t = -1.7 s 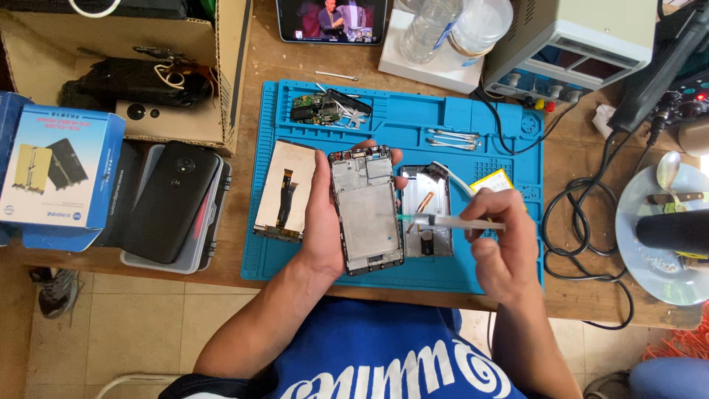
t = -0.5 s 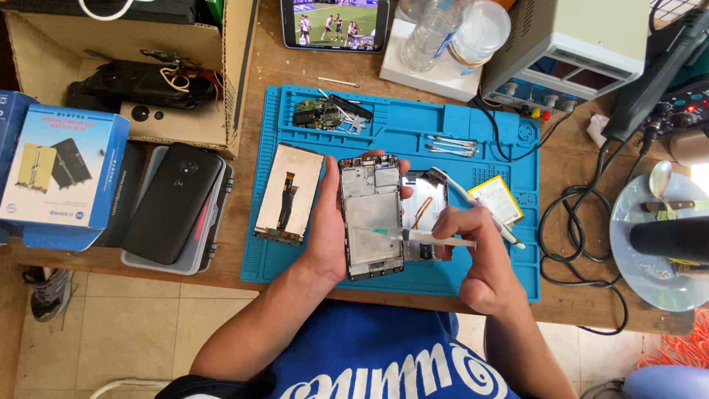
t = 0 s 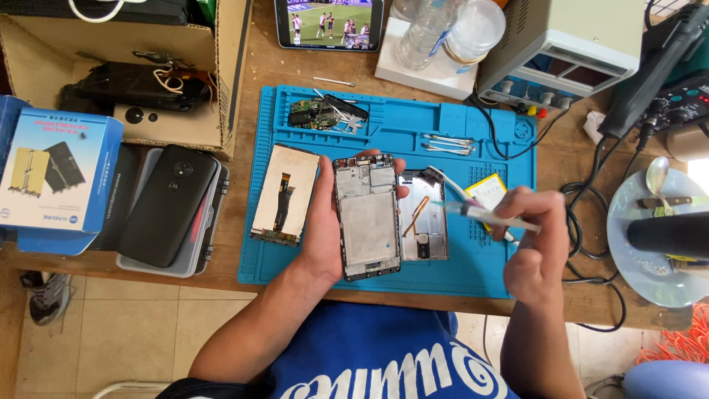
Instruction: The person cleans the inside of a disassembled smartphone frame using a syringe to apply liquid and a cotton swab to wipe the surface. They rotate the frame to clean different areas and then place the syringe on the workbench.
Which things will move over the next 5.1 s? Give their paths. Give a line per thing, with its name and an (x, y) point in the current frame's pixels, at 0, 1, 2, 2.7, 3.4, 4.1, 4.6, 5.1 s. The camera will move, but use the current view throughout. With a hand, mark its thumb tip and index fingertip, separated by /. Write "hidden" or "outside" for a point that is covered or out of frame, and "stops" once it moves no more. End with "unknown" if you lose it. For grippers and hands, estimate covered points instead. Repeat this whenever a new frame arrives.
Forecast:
smartphone inner frame: (367, 217) (378, 218) (399, 216) (392, 217) (381, 210) (360, 204) (363, 214) (358, 211)
syringe with green tip: (485, 216) (499, 191) (450, 226) (447, 227) (454, 240) (475, 255) (464, 197) (460, 221)
left hand: (325, 157)/(384, 149) (338, 162)/(389, 152) (367, 181)/(375, 147) (360, 177)/(373, 147) (340, 167)/(356, 142) (304, 156)/(344, 134) (317, 156)/(372, 145) (304, 155)/(362, 142)
right hand: (540, 265)/(501, 211) (494, 213)/(515, 194) (463, 233)/(471, 226) (461, 232)/(467, 229) (465, 244)/(472, 242) (484, 259)/(489, 253) (476, 204)/(484, 200) (473, 224)/(479, 222)

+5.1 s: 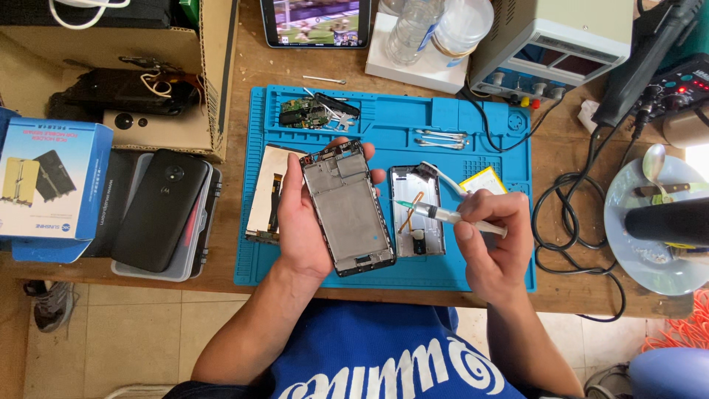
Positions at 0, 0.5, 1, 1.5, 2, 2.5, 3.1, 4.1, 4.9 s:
smartphone inner frame: (348, 209) (342, 206) (344, 207) (361, 220) (359, 221) (368, 227) (365, 223) (371, 207) (395, 183)
syringe with green tip: (450, 216) (457, 238) (466, 229) (415, 224) (432, 212) (407, 213) (439, 207) (463, 192) (482, 220)
left hand: (291, 155)/(349, 140) (280, 154)/(339, 137) (291, 155)/(340, 139) (323, 166)/(374, 151) (319, 162)/(375, 149) (332, 171)/(380, 157) (327, 168)/(382, 152) (314, 179)/(341, 141) (305, 162)/(334, 143)
right hand: (463, 219)/(469, 217) (466, 239)/(475, 241) (478, 236)/(490, 233) (425, 234)/(439, 229) (443, 220)/(454, 217) (417, 221)/(432, 220) (445, 210)/(462, 212) (442, 199)/(446, 172) (436, 214)/(448, 213)

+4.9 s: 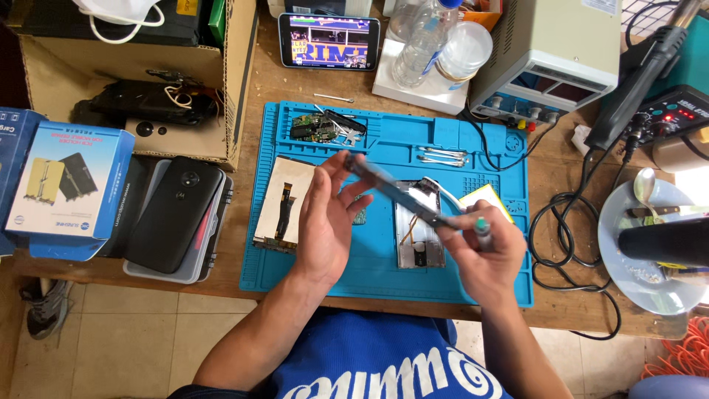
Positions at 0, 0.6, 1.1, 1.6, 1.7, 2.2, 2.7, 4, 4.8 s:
smartphone inner frame: (401, 194) (366, 208) (359, 216) (376, 233) (377, 234) (374, 226) (367, 222) stops
syringe with green tip: (483, 232) (445, 211) (444, 218) (440, 215) (436, 214) (413, 251) (406, 277) (426, 222) (477, 235)
left hand: (318, 172)/(345, 156) (304, 229)/(371, 153) (311, 173)/(386, 163) (340, 182)/(409, 172) (341, 183)/(409, 171) (340, 177)/(413, 191) (329, 174)/(400, 189) (327, 175)/(393, 170) (327, 174)/(396, 181)
right hand: (439, 225)/(451, 225) (427, 219)/(433, 237) (444, 225)/(446, 207) (441, 219)/(451, 209) (437, 220)/(448, 209) (412, 262)/(421, 254) (405, 286)/(419, 282) (430, 229)/(445, 231) (482, 232)/(510, 231)

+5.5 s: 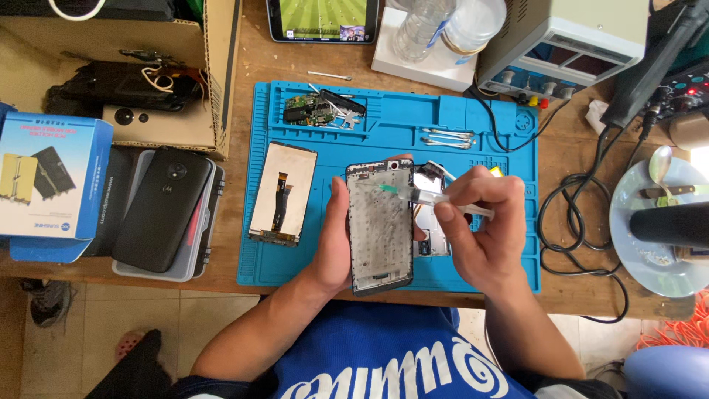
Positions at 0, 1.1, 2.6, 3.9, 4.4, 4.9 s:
smartphone inner frame: (380, 227) (382, 230) (363, 207) (330, 192) (348, 198) (355, 195)
syringe with green tip: (436, 199) (488, 195) (471, 261) (454, 249) (471, 228) (487, 209)
pink and white toothbrush: (445, 174) (445, 174) (445, 174) (445, 174) (482, 199) (483, 214)
left hand: (334, 170)/(415, 170) (334, 177)/(423, 196) (311, 164)/(385, 157) (271, 164)/(332, 136) (292, 157)/(359, 149) (297, 143)/(385, 156)
right hand: (441, 198)/(458, 200) (496, 189)/(512, 193) (461, 265)/(485, 267) (455, 260)/(471, 253) (484, 217)/(497, 208) (492, 225)/(503, 239)

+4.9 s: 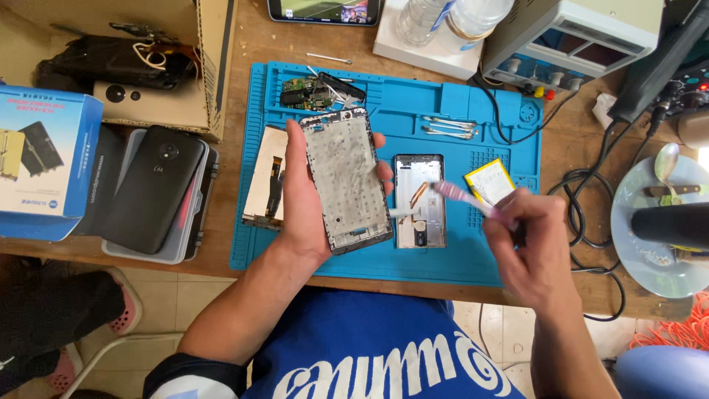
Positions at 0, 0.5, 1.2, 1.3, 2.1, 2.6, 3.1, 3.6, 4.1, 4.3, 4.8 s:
smartphone inner frame: (347, 181) (341, 180) (343, 186) (343, 188) (378, 233) (380, 236) (372, 228) (365, 217) (365, 222) (362, 220) (361, 216)
pink and white toothbrush: (479, 204) (420, 235) (393, 241) (401, 225) (423, 194) (407, 202) (394, 237) (391, 262) (413, 206) (409, 212) (393, 246)
left hand: (288, 124)/(379, 141) (283, 128)/(372, 140) (282, 143)/(352, 111) (283, 146)/(349, 114) (320, 173)/(406, 159) (308, 183)/(419, 188) (300, 168)/(403, 168) (323, 155)/(400, 147) (328, 156)/(401, 149) (324, 155)/(398, 146) (322, 150)/(398, 140)
right hand: (488, 216)/(499, 231) (436, 240)/(449, 237) (404, 247)/(417, 246) (415, 231)/(428, 230) (436, 197)/(448, 199) (425, 204)/(437, 206) (408, 237)/(417, 236) (406, 259)/(416, 255) (427, 211)/(436, 211) (425, 216)/(434, 214) (408, 245)/(420, 247)

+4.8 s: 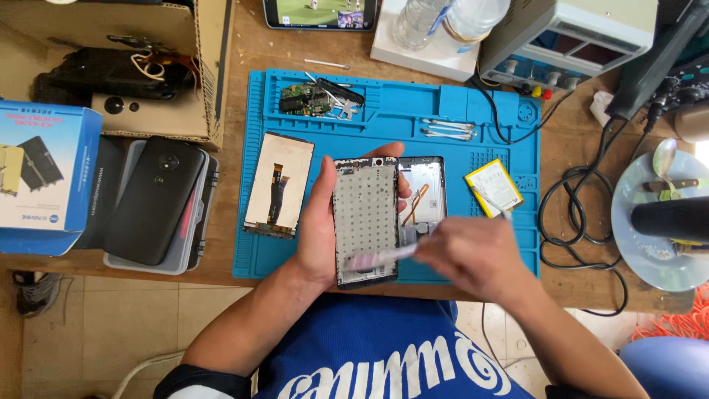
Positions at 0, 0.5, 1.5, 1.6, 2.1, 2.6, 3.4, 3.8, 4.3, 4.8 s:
smartphone inner frame: (366, 223) (367, 224) (326, 196) (328, 194) (326, 193) (372, 231) (381, 242) (387, 245) (392, 249) (382, 242)
pink and white toothbrush: (399, 253) (421, 269) (421, 235) (399, 268) (409, 256) (431, 205) (412, 188) (403, 209) (416, 213) (415, 198)
left hand: (325, 159)/(400, 146) (330, 158)/(404, 151) (246, 177)/(310, 114) (247, 176)/(311, 114) (246, 174)/(304, 114) (318, 175)/(395, 155) (312, 186)/(413, 174) (314, 187)/(420, 178) (367, 177)/(429, 181) (352, 174)/(413, 169)
right hand: (413, 250)/(425, 252) (434, 266)/(444, 263) (434, 243)/(447, 246) (409, 272)/(420, 270) (420, 263)/(435, 267) (448, 211)/(462, 216) (427, 196)/(439, 201) (418, 212)/(427, 214) (430, 213)/(438, 211) (439, 201)/(444, 201)

